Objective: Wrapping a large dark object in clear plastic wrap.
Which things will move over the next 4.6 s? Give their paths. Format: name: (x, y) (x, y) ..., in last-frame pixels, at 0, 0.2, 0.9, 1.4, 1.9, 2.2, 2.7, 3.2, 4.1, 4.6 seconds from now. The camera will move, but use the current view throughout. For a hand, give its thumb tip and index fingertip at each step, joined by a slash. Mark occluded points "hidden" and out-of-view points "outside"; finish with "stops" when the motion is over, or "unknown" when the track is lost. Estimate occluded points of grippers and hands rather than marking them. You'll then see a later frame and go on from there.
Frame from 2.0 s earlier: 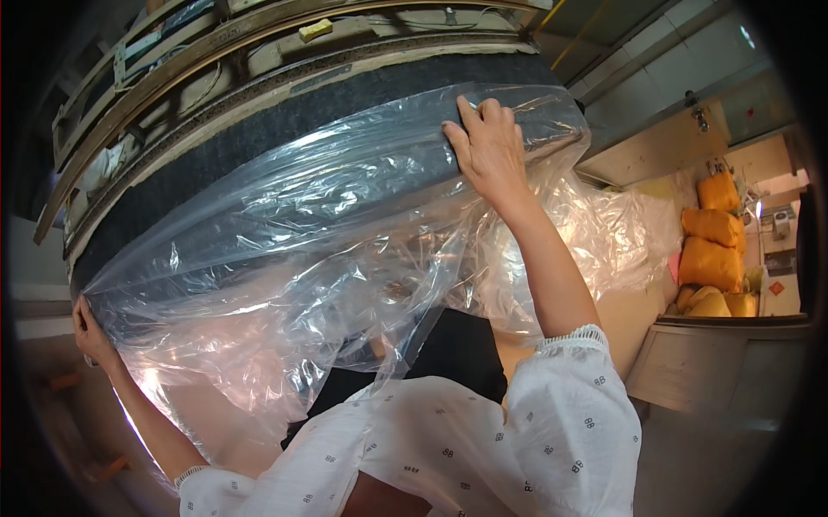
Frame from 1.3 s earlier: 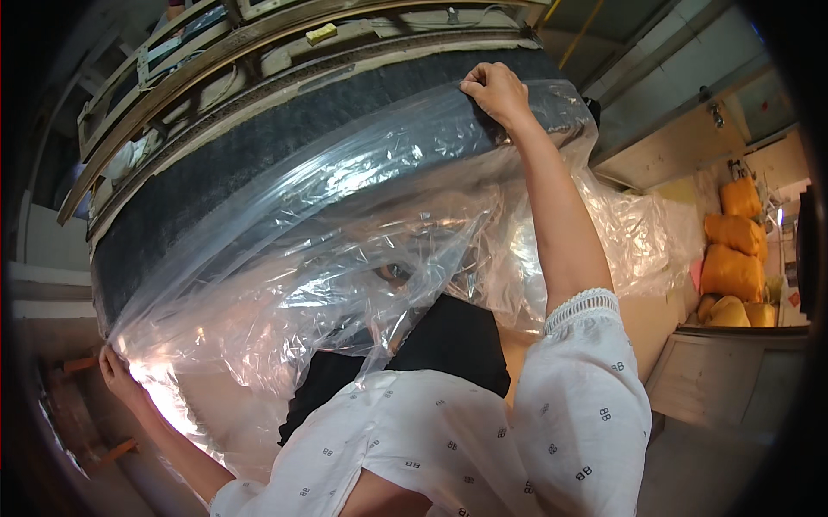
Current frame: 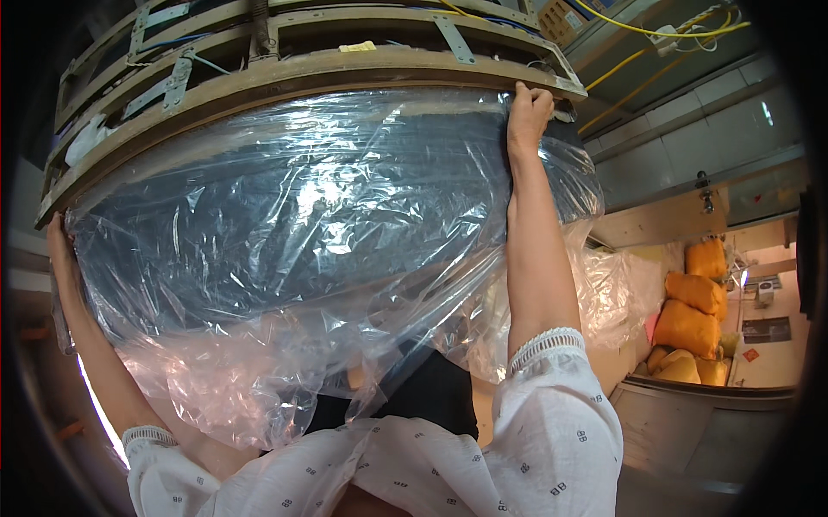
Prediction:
clear plastic sheet: (317, 233) (313, 228) (319, 289) (422, 317) (469, 320) (436, 318) (384, 343) (410, 252) (292, 325) (241, 308)
right hand: (515, 87)/(524, 95) (525, 80)/(525, 91) (444, 186)/(438, 172) (483, 239)/(488, 211) (534, 263)/(509, 232) (497, 262)/(504, 251) (576, 321)/(578, 315) (612, 155)/(622, 149) (519, 164)/(507, 162) (290, 359)/(277, 327)

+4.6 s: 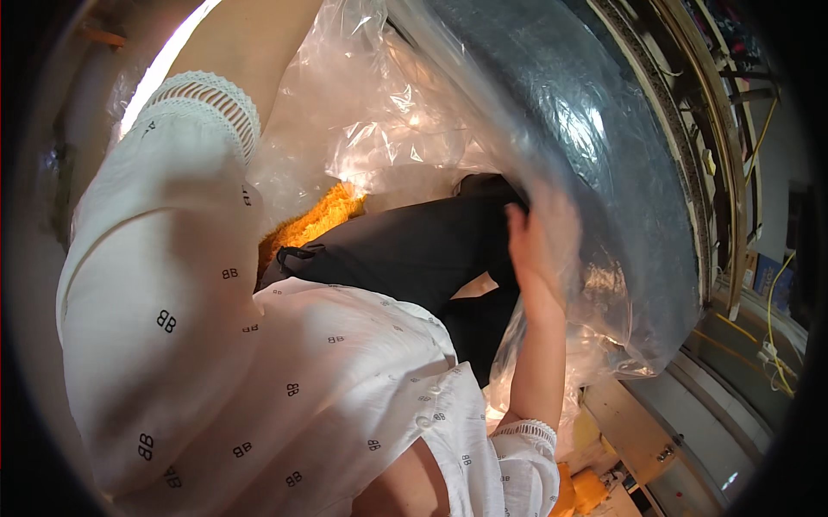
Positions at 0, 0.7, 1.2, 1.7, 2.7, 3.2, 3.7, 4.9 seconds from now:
clear plastic sheet: (517, 142) (475, 143) (484, 178) (541, 153) (628, 296) (467, 185) (444, 174) (555, 265)
right hand: (497, 213)/(518, 186) (422, 230)/(418, 221) (512, 297)/(516, 287) (646, 333)/(646, 306) (639, 506)/(640, 512) (607, 386)/(629, 384) (604, 357)/(620, 364) (673, 312)/(674, 313)

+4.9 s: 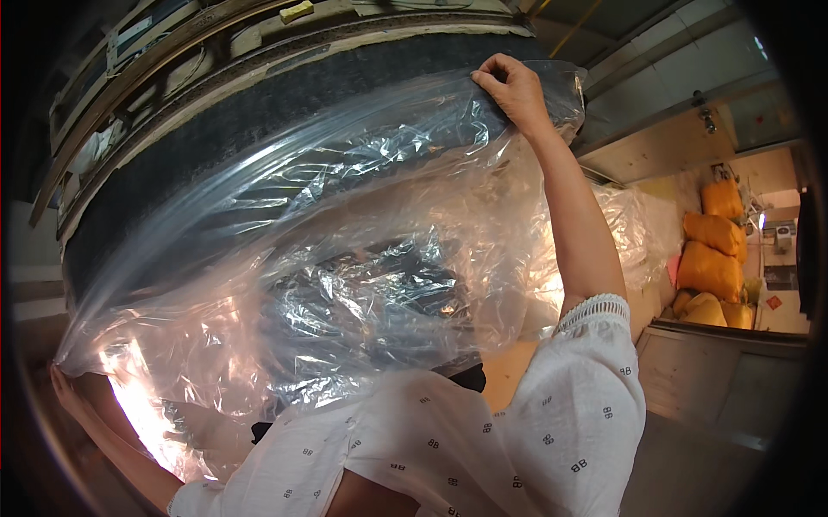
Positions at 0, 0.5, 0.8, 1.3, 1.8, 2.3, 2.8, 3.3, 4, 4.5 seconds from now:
clear plastic sheet: (336, 239) (265, 232) (253, 244) (271, 227) (276, 208) (287, 225) (374, 211) (381, 228) (303, 291) (296, 300)
left hand: (53, 370)/(53, 360) (40, 319)/(41, 310) (60, 245)/(61, 242) (60, 230)/(59, 234) (48, 274)/(54, 269) (38, 308)/(43, 307) (324, 67)/(309, 48) (187, 196)/(187, 209) (110, 187)/(108, 178) (106, 182)/(110, 171)
right hand: (477, 76)/(483, 74) outside (523, 30)/(526, 28) (517, 14)/(526, 17) (531, 9)/(530, 16) (534, 57)/(535, 58) (518, 106)/(519, 76) (469, 134)/(475, 90) (486, 239)/(481, 229) (397, 278)/(401, 259)

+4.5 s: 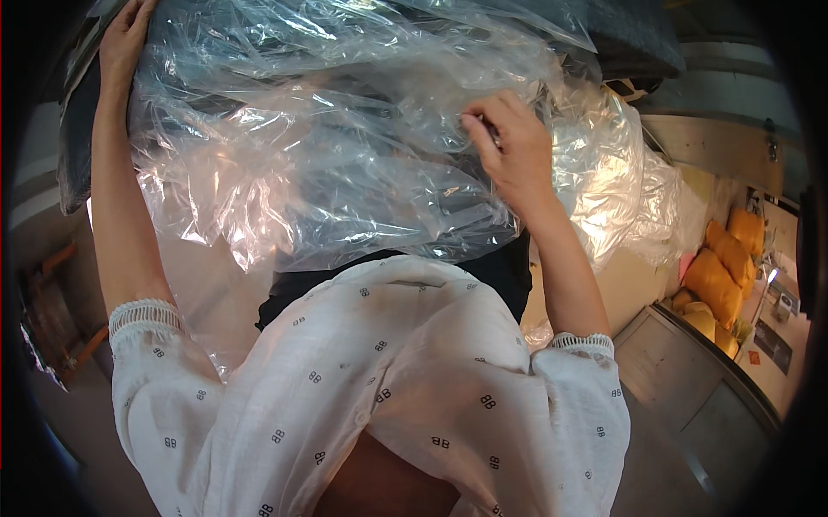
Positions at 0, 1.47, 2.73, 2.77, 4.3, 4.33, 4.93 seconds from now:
clear plastic sheet: (343, 129) (366, 79) (335, 8) outside (391, 32) stops
left hand: (148, 6)/outside (527, 94)/(513, 71) (514, 26)/(507, 11) (517, 13)/(503, 5) outside outside outside
right hand: (470, 127)/(479, 109) (596, 74)/(571, 73) outside outside outside outside outside

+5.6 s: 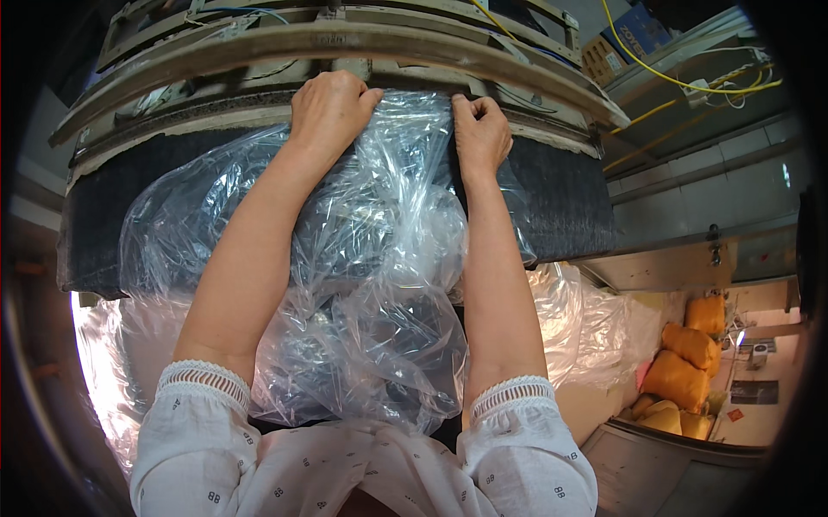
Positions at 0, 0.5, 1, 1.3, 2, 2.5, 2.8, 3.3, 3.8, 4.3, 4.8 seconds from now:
clear plastic sheet: (349, 252) (354, 249) (366, 285) (327, 326) (341, 287) (311, 292) (337, 314) (293, 287) (319, 250) (320, 244) (301, 254)
left hand: (376, 95)/(359, 99) (380, 93)/(354, 106) (392, 156)/(394, 159) (411, 276)/(412, 254) (157, 210)/(159, 208) (94, 305)/(95, 298) (162, 380)/(158, 374) (76, 231)/(82, 216) (156, 108)/(157, 110) (146, 112)/(141, 126) (104, 153)/(107, 160)
right hand: (459, 101)/(466, 116) (496, 95)/(493, 109) (523, 175)/(484, 180) (557, 204)/(529, 214) (522, 169)/(527, 170) (434, 171)/(446, 177) (425, 148)/(444, 143) (498, 97)/(497, 101) (480, 101)/(487, 102) (512, 97)/(521, 112) (477, 136)/(486, 140)

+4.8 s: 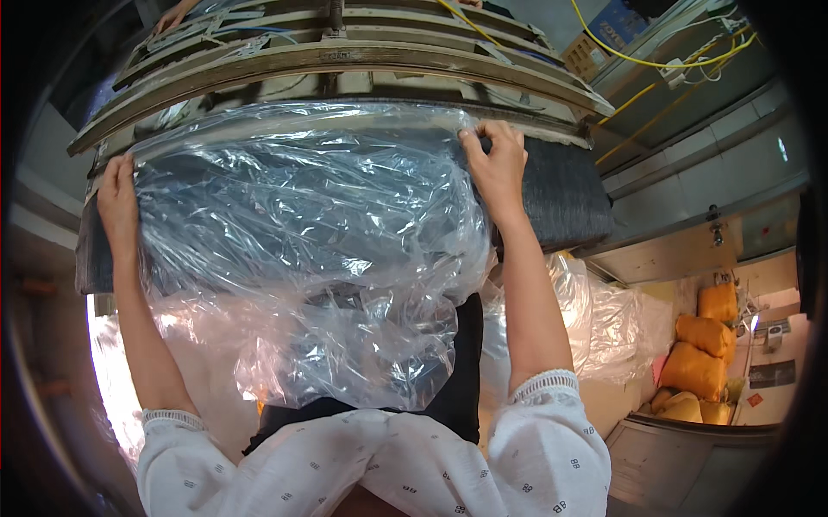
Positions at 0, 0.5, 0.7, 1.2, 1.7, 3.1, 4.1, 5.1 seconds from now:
clear plastic sheet: (317, 246) (371, 342) (406, 365) (421, 378) (370, 363) (341, 261) (297, 255) (301, 254)
left hand: (128, 160)/(130, 167) (263, 223)/(264, 193) (469, 281)/(467, 267) (463, 328)/(481, 315) (383, 423)/(393, 424) (93, 193)/(88, 188) (98, 167)/(99, 168) (100, 166)/(100, 166)
right hand: (470, 132)/(479, 136) (509, 272)/(515, 266) (508, 311)/(519, 299) (482, 346)/(470, 326) (461, 287)/(439, 286) (595, 164)/(586, 167) (320, 318)/(317, 291) (357, 336)/(367, 327)

